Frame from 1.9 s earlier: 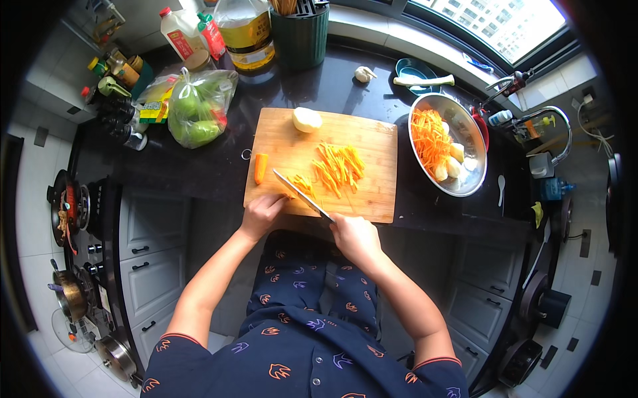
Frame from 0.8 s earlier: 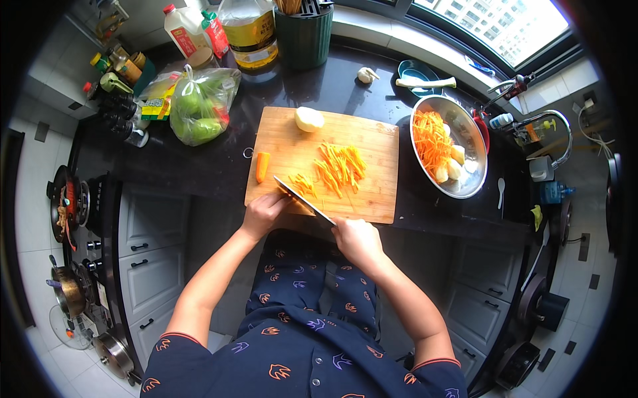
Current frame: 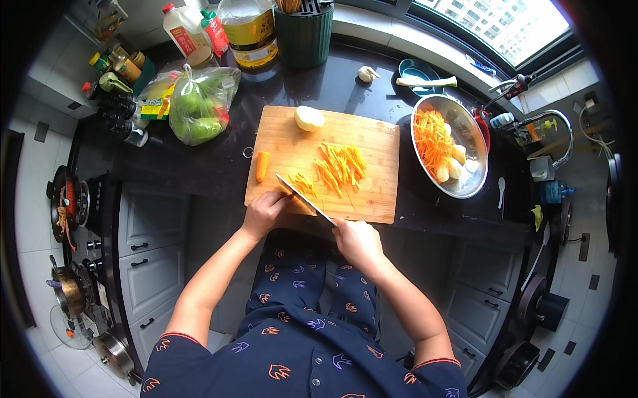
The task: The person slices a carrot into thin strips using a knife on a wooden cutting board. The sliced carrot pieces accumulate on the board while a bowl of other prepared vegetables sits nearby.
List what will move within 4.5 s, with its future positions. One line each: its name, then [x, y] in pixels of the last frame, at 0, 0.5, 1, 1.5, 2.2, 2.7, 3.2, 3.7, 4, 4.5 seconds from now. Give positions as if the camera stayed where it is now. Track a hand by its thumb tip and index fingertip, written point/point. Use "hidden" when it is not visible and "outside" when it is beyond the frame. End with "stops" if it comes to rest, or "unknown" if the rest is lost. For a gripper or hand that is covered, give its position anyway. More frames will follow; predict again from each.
cleaver with wooden handle: [312, 205] [313, 205] [315, 203] [353, 179] [352, 204] [353, 205] [357, 207] [357, 207] [351, 205] [324, 201]
bunch of thin carrot strips: [300, 185] [301, 185] [303, 183] [330, 168] [340, 166] stops
left hand: [283, 203]/[289, 197] [284, 203]/[289, 196] [284, 202]/[289, 195] [270, 202]/[274, 194] [313, 180]/[318, 180] [328, 180]/[334, 177] [319, 181]/[326, 181] [301, 182]/[310, 182] [289, 163]/[298, 151] [264, 174]/[265, 151]
right hand: [335, 230]/[335, 226] [337, 230]/[335, 226] [337, 227]/[340, 226] [364, 208]/[366, 203] [374, 212]/[367, 197] [373, 214]/[366, 199] [380, 216]/[372, 203] [384, 219]/[376, 205] [379, 217]/[373, 205] [339, 231]/[342, 228]

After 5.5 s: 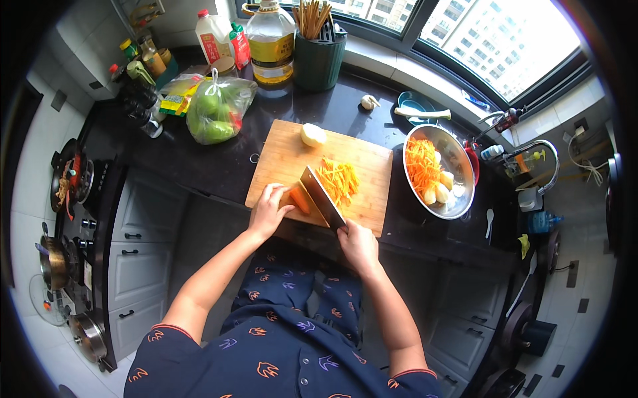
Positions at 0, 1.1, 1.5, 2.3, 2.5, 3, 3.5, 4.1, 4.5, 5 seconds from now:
cleaver with wooden handle: [326, 204] [316, 218] [315, 223] [300, 202] [301, 201] [313, 219] [305, 208] [311, 220] [303, 211] [295, 199]
left hand: [293, 206]/[289, 189] [291, 209]/[295, 206] [286, 211]/[291, 208] stops
right hand: [340, 230]/[344, 228] [337, 248]/[335, 235] [339, 258]/[337, 239] [322, 233]/[321, 219] [324, 233]/[321, 217] [341, 254]/[338, 233] [328, 241]/[327, 226] [338, 253]/[334, 233] [328, 244]/[325, 224] [317, 228]/[316, 213]

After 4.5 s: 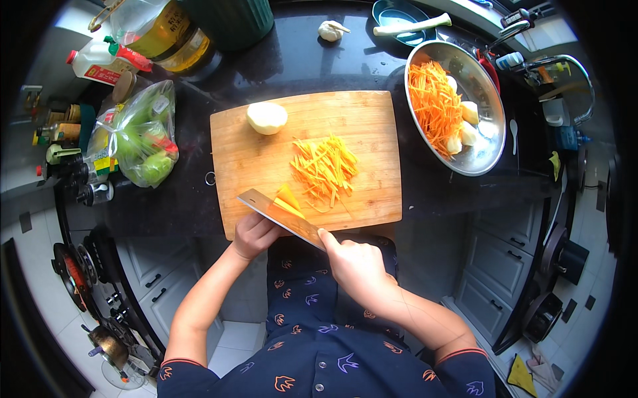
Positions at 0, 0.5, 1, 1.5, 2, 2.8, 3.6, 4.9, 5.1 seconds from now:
cleaver with wooden handle: [293, 224] [278, 211] [299, 230] [295, 225] [288, 218] [308, 236] [290, 216] [292, 214] [292, 219]
right hand: [338, 255]/[327, 231] [318, 238]/[311, 218] [346, 261]/[333, 239] [339, 255]/[330, 234] [334, 249]/[324, 228] [355, 268]/[343, 244] [334, 244]/[325, 224] [335, 243]/[330, 229] [338, 251]/[327, 228]

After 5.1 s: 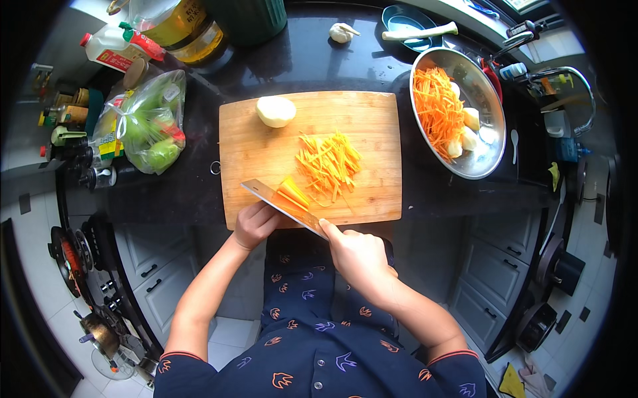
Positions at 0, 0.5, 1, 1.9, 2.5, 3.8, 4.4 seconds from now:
cleaver with wooden handle: [294, 212] [304, 222] [299, 219] [306, 223] stops
right hand: [338, 245]/[328, 222] [346, 256]/[335, 230] [341, 249]/[336, 234] [348, 253]/[339, 232] [350, 254]/[342, 236] [349, 256]/[338, 232] [349, 254]/[342, 236]

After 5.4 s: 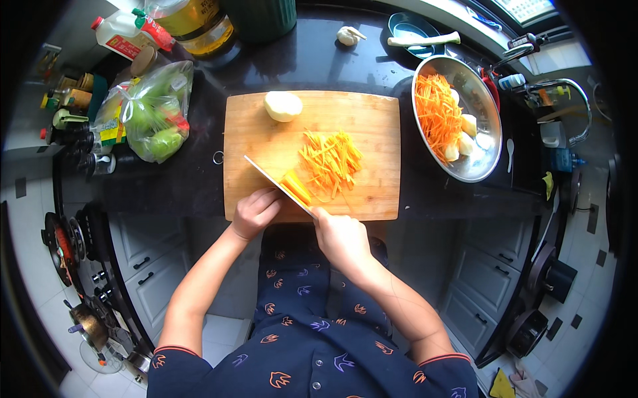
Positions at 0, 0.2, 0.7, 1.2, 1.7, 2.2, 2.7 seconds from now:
cleaver with wooden handle: [291, 195] [302, 198] [306, 205] [293, 197] [299, 192] [310, 203] [317, 205]
right hand: [320, 223]/[319, 218] [327, 228]/[327, 222] [333, 235]/[339, 234] [320, 224]/[324, 221] [324, 221]/[326, 217] [335, 233]/[338, 230] [341, 237]/[344, 233]

